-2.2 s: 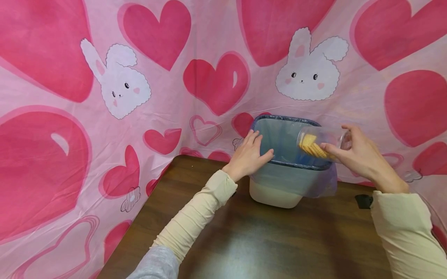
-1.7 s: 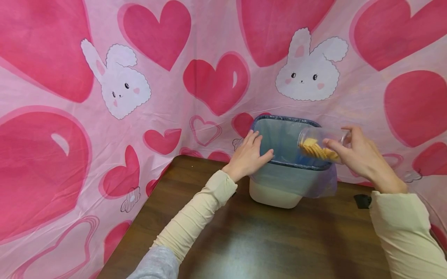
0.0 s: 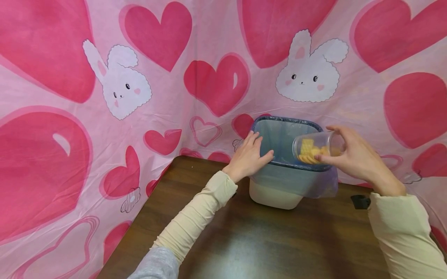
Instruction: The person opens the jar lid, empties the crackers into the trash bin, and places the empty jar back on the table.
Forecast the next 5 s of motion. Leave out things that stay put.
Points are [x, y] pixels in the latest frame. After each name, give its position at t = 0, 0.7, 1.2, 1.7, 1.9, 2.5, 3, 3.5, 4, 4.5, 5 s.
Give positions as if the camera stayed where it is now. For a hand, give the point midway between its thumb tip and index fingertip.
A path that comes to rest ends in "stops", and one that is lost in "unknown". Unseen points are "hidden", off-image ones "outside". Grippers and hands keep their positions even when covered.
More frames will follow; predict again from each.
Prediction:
clear plastic jar: [318, 147] [317, 149] [318, 148] [319, 148] [320, 147] [320, 146] [322, 146] [325, 146] [326, 149] [329, 155] [337, 160]
right hand: [323, 140] [321, 149] [325, 148] [325, 146] [326, 147] [328, 148] [331, 148] [336, 149] [336, 154] [340, 159] [349, 164]

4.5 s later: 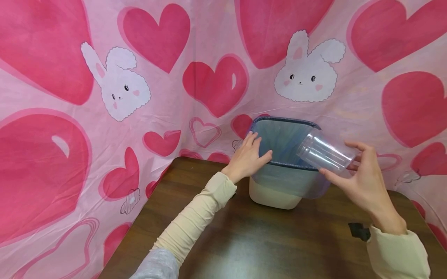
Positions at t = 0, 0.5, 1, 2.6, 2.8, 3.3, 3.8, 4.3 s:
clear plastic jar: [328, 154] [336, 159] [341, 163] [337, 179] [333, 182] [325, 183] [315, 185] [309, 187]
right hand: [339, 158] [347, 163] [354, 170] [340, 183] [336, 185] [327, 186] [317, 189] [309, 191]

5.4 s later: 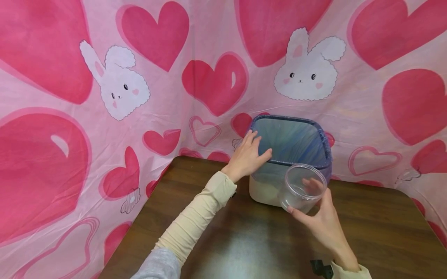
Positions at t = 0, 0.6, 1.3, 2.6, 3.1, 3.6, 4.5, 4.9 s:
clear plastic jar: [302, 190] [298, 194] [293, 200] [288, 209] [285, 212] [283, 215] [281, 220] [282, 223]
right hand: [301, 195] [298, 200] [292, 207] [289, 215] [286, 218] [283, 222] [281, 226] [282, 229]

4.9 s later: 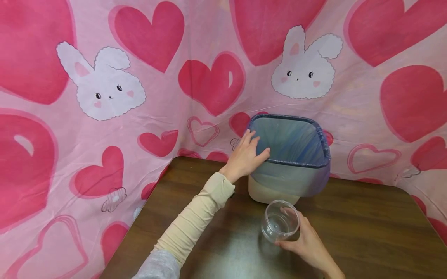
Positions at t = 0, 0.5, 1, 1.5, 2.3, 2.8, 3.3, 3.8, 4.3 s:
clear plastic jar: [280, 222] [279, 225] [278, 227] [276, 229] [276, 231] [275, 233] [275, 233] [274, 234] hidden
right hand: [280, 229] [279, 232] [280, 234] [279, 236] [278, 238] [277, 239] stops

